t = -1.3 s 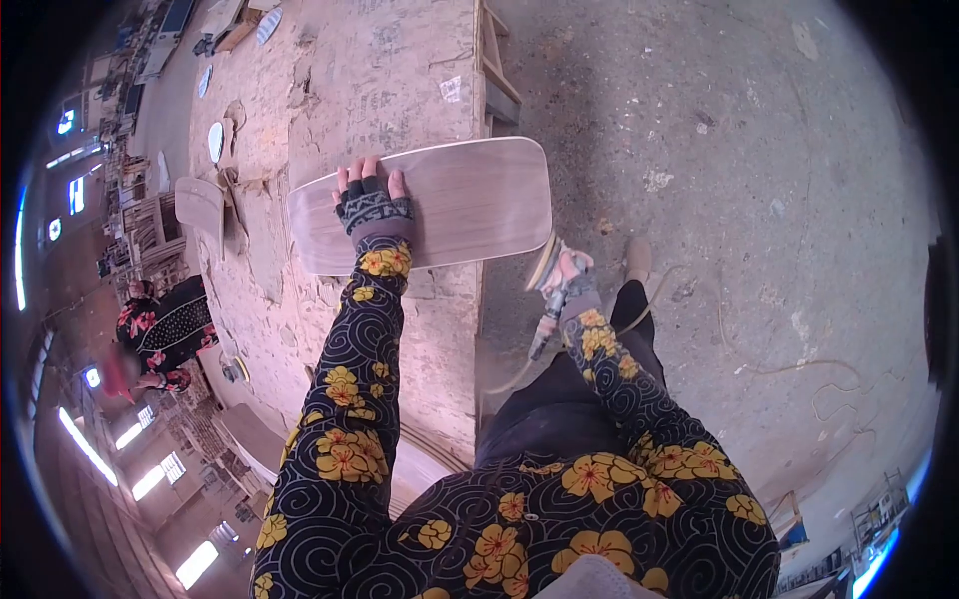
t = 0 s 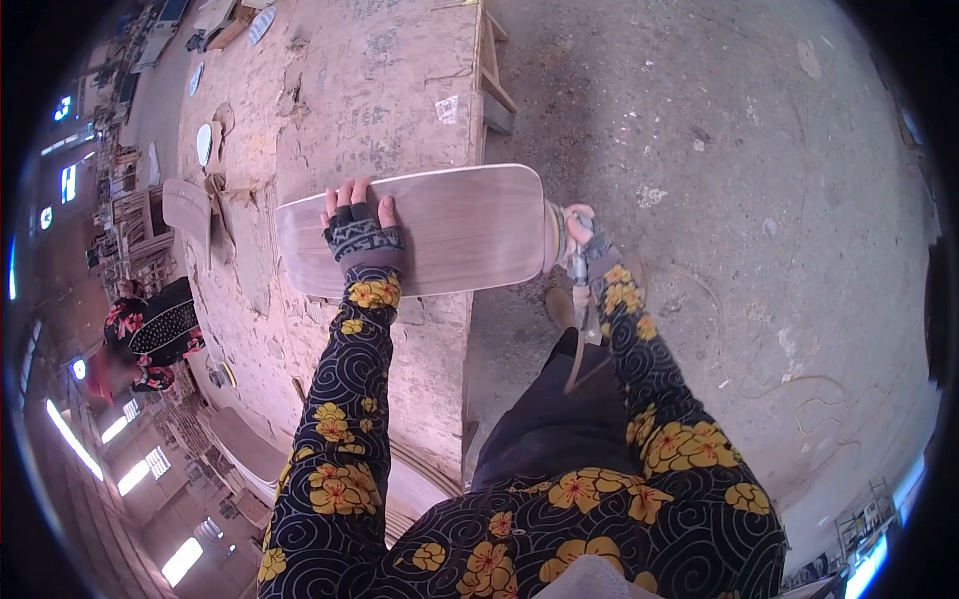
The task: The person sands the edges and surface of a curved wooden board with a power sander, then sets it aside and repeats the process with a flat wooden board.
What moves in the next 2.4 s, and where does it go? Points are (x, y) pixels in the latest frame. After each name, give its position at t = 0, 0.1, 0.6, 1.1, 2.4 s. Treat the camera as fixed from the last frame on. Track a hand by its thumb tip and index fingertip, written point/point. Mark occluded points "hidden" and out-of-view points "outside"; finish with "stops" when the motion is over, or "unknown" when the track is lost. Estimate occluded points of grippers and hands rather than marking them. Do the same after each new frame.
power sander with yellow disc: (565, 238) (561, 261) (555, 284) (519, 271) (512, 186)
right hand: (569, 217)/(567, 214) (567, 246)/(566, 242) (553, 288)/(575, 261) (514, 282)/(524, 256) (500, 209)/(506, 183)

